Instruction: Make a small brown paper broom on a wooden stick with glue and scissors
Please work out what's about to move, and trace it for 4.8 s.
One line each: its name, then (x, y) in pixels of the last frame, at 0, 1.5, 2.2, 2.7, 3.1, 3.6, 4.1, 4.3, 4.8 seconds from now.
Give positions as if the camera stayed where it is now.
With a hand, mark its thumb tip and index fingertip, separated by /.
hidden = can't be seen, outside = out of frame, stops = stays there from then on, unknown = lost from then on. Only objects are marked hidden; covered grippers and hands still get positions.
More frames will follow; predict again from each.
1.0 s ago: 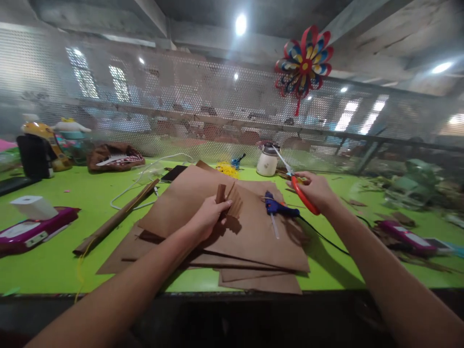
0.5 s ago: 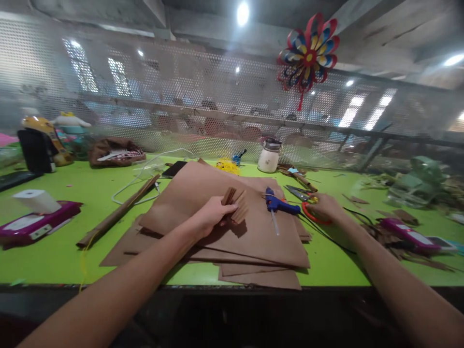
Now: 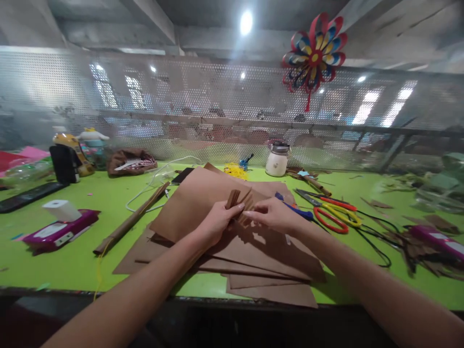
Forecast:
bundle of brown paper strips: (239, 204) (248, 210) (249, 212) (246, 210) (247, 211) (247, 210) (245, 208) stops
left hand: (246, 206)/(242, 215) (251, 216)/(255, 219) (257, 222)/(260, 234) (256, 215)/(258, 224) (259, 219)/(262, 229) (260, 221)/(264, 228) (256, 216)/(264, 221) stops
right hand: (246, 212)/(254, 222) (252, 214)/(253, 220) (250, 216)/(254, 217) (252, 215)/(258, 218) (252, 218)/(256, 221) (251, 215)/(254, 222) (259, 209)/(257, 221) (258, 210)/(256, 218) (254, 210)/(255, 220)

